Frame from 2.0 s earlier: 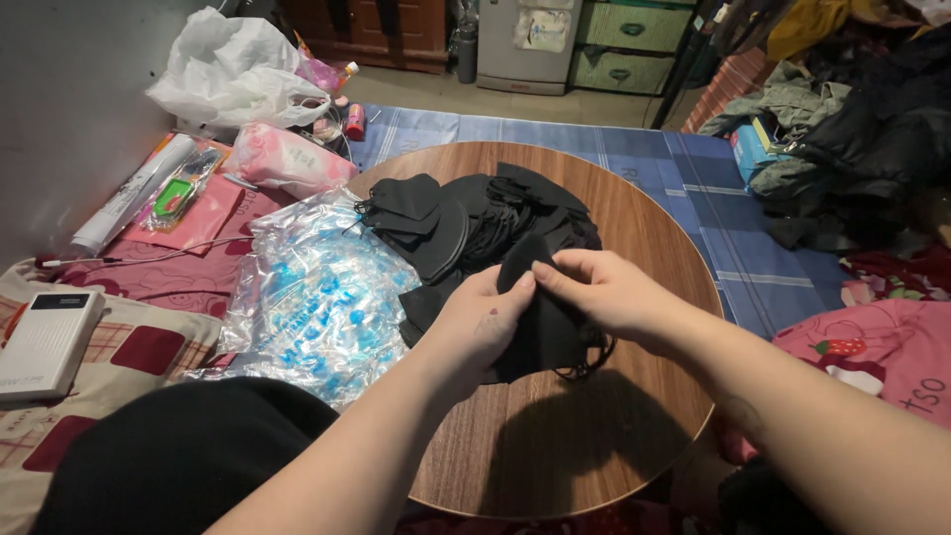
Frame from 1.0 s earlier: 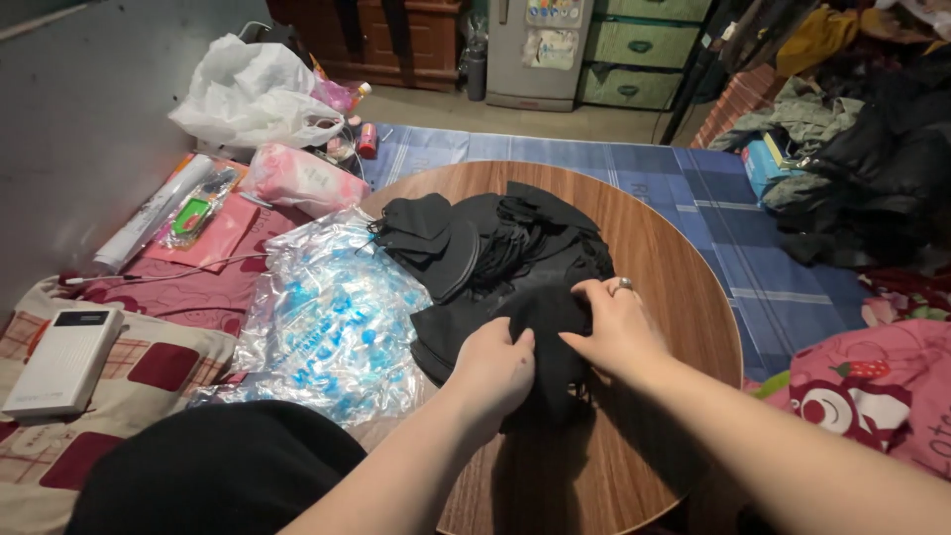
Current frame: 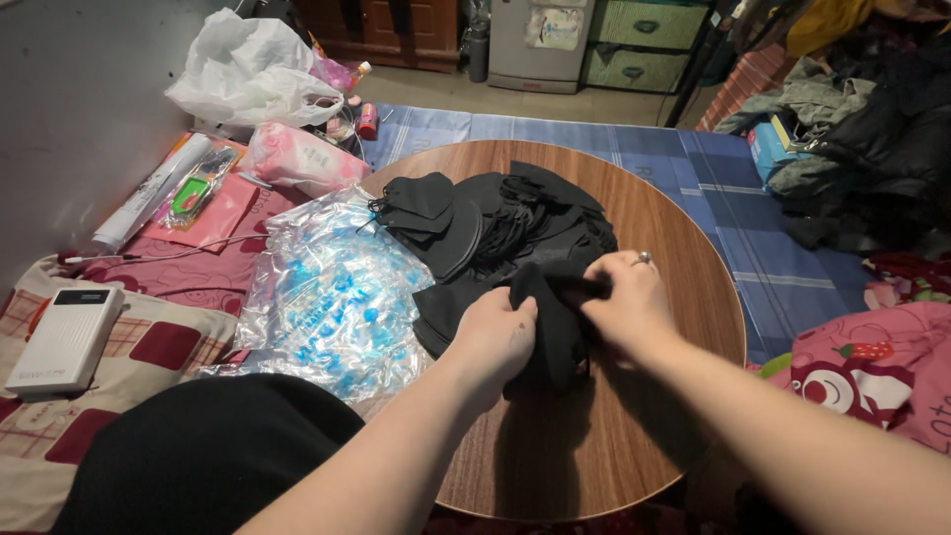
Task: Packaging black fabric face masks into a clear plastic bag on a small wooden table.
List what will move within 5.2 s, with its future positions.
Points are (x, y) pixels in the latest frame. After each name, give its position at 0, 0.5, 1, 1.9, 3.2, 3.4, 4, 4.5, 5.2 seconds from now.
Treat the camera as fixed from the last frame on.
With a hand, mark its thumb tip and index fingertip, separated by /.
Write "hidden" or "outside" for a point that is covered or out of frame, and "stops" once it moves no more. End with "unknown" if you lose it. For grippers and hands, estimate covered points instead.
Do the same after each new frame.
stack of black face masks: (550, 333) (560, 312) (530, 309) (564, 321) (543, 326) (545, 325) (542, 321) (529, 314) (565, 321)
black face mask: (574, 282) (597, 217) (579, 301) hidden hidden hidden hidden hidden hidden
black face mask: hidden hidden hidden hidden (565, 276) (567, 277) (595, 242) (574, 311) hidden
left hand: (530, 296)/(521, 301) (557, 275)/(562, 293) (570, 256)/(577, 290) (531, 230)/(561, 283) (519, 289)/(518, 296) (522, 289)/(517, 294) (519, 284)/(513, 289) (569, 279)/(561, 294) (529, 227)/(558, 281)
right hand: (592, 304)/(592, 277) (610, 187)/(604, 179) (566, 255)/(568, 246) (552, 271)/(566, 268) (573, 303)/(600, 269) (574, 303)/(601, 269) (625, 208)/(640, 207) (550, 272)/(551, 264) (555, 264)/(564, 258)

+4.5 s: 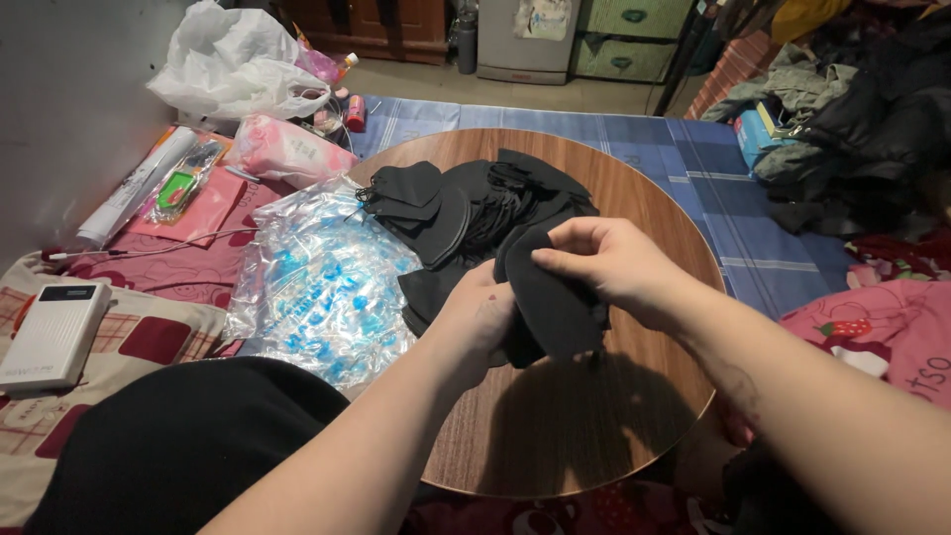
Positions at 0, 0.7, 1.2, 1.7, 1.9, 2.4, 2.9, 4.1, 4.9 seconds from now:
stack of black face masks: (514, 297) (549, 303) (550, 302) (542, 301) (535, 290) (536, 304) (537, 309) (528, 294) (521, 296)
black face mask: hidden hidden hidden hidden hidden (552, 254) (554, 262) (563, 288) (562, 281)
left hand: (552, 261)/(546, 278) (510, 208)/(543, 264) (555, 264)/(548, 273) (531, 253)/(532, 261) (505, 257)/(507, 264) (505, 271)/(491, 274) (512, 274)/(503, 277) (538, 252)/(526, 261) (516, 230)/(527, 258)
right hand: (534, 255)/(536, 248) (540, 247)/(549, 242) (534, 254)/(550, 245) (526, 253)/(535, 272) (551, 239)/(564, 263) (556, 279)/(583, 228) (550, 279)/(569, 249) (551, 236)/(561, 227) (541, 237)/(539, 238)

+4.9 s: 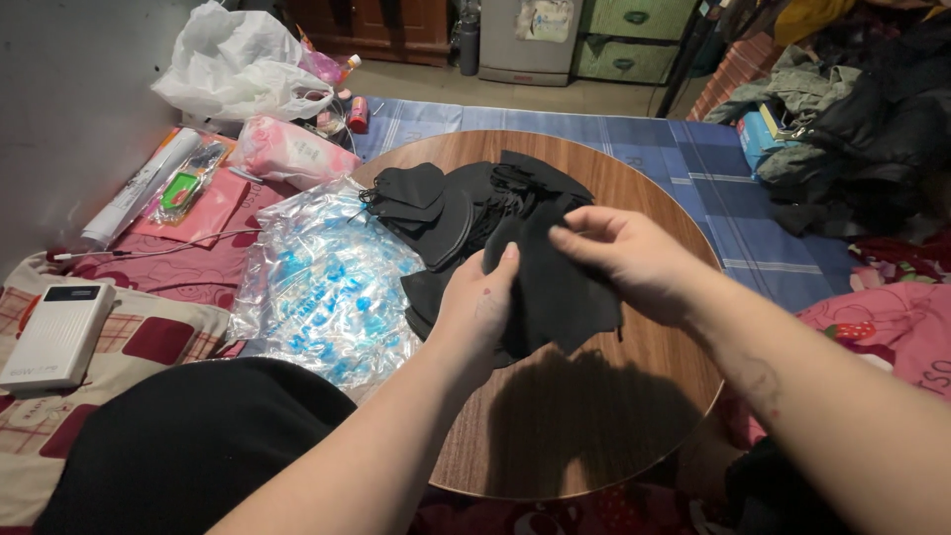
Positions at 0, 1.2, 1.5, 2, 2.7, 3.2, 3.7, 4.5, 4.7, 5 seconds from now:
stack of black face masks: (523, 297) (556, 302) (549, 298) (549, 287) (549, 310) (556, 312) (543, 304) (539, 298) (551, 293) (549, 294)
black face mask: hidden hidden hidden hidden hidden (550, 244) (581, 236) (554, 281) hidden hidden
left hand: (519, 232)/(529, 260) (549, 253)/(539, 260) (540, 248)/(531, 251) (519, 251)/(513, 253) (525, 276)/(516, 276) (532, 276)/(522, 279) (519, 270)/(509, 273) (487, 205)/(538, 248) (539, 234)/(538, 253) (526, 238)/(517, 250)
right hand: (543, 238)/(541, 239) (537, 255)/(545, 255) (534, 249)/(548, 231) (562, 233)/(574, 247) (554, 261)/(564, 247) (529, 251)/(540, 231) (602, 183)/(624, 199) (541, 264)/(545, 240) stops

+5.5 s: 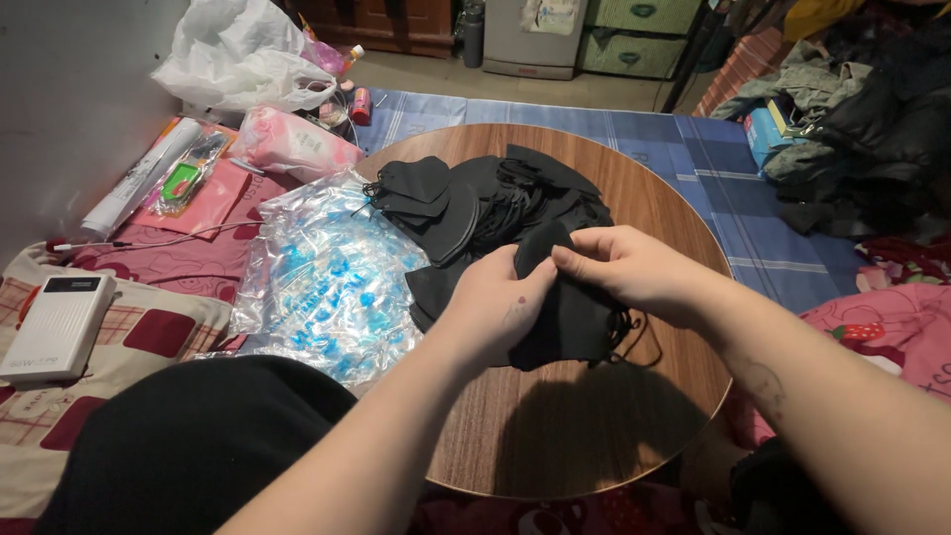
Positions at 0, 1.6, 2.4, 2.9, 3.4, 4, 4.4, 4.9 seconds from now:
stack of black face masks: (565, 305) (576, 314) (570, 317) (575, 322) (573, 327) (578, 327) (568, 340) (550, 334)
left hand: (556, 251)/(542, 263) (4, 344)/(26, 308) (22, 372)/(38, 344) unknown
right hand: (550, 255)/(547, 277) (579, 275)/(564, 275) (571, 275)/(557, 282) (579, 279)/(566, 284) (575, 285)/(563, 290) (580, 278)/(562, 282) (573, 285)/(557, 299) (562, 266)/(566, 273)

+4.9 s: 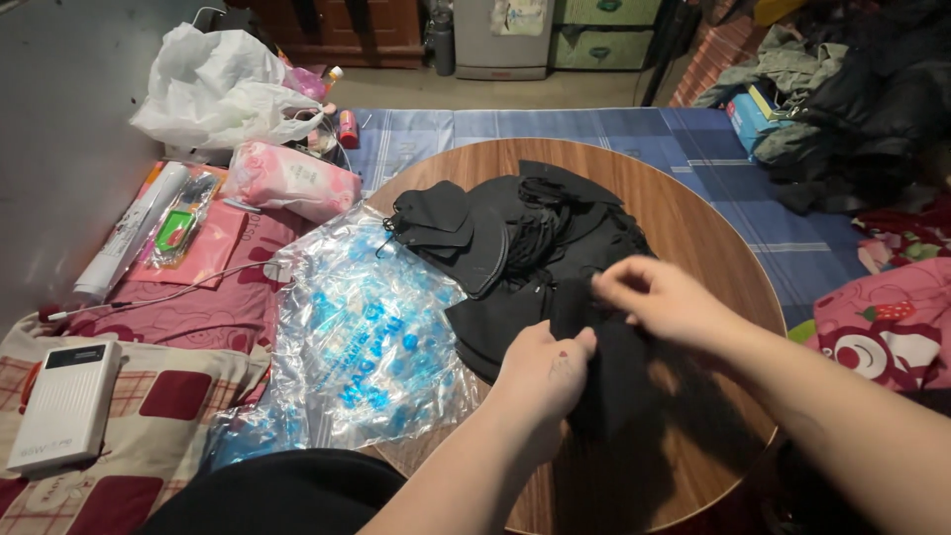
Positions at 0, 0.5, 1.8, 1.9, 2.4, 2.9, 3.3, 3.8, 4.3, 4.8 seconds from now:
stack of black face masks: (602, 357) (617, 350) (612, 335) (607, 336) (594, 318) (604, 320) (620, 322) (621, 335) (612, 344) (597, 312)
black face mask: hidden (600, 256) (624, 254) (627, 250) (652, 293) (622, 298) hidden hidden hidden hidden
left hand: (601, 330)/(603, 330) (613, 329)/(603, 334) (613, 299)/(605, 305) (609, 297)/(601, 302) (609, 291)/(603, 279) (551, 207)/(615, 261) (553, 221)/(593, 289) (582, 250)/(603, 306) (625, 304)/(610, 312) (584, 276)/(567, 288)
right hand: (597, 284)/(599, 290) (593, 268)/(615, 246) (609, 278)/(648, 244) (611, 250)/(641, 238) (647, 251)/(638, 261) (601, 271)/(612, 266) (593, 288)/(606, 281) (597, 305)/(619, 287) (608, 333)/(605, 317) (649, 289)/(655, 280)

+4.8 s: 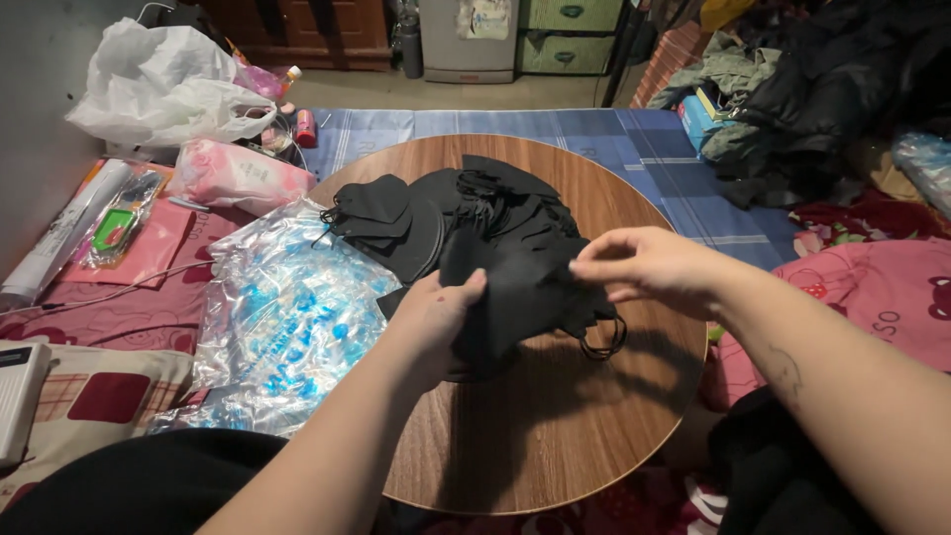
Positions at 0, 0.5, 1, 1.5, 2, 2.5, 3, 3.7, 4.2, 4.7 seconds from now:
stack of black face masks: (517, 294) (501, 289) (487, 297) (497, 304) (528, 306) (527, 309) (533, 304) (533, 293) (544, 291) (554, 288)
black face mask: hidden (572, 270) (579, 233) (537, 295) hidden hidden hidden hidden hidden hidden
clear plastic bag with blue print: (297, 330) (297, 330) (297, 330) (297, 330) (297, 330) (297, 330) (297, 330) (297, 330) (297, 330) (319, 326)
left hand: (499, 258)/(492, 272) (493, 238)/(479, 257) (487, 253)/(475, 267) (539, 261)/(532, 275) (492, 216)/(530, 283) (550, 270)/(531, 281) (532, 266)/(527, 277) (363, 297)/(332, 290) (284, 335)/(220, 338) (259, 327)/(255, 349)
right hand: (570, 272)/(580, 265) (565, 289)/(600, 253) (593, 211)/(606, 211) (532, 260)/(525, 256) (526, 264)/(524, 256) (525, 269)/(528, 242) (549, 283)/(559, 291) (540, 270)/(551, 279) (550, 266)/(597, 273) (559, 266)/(576, 278)

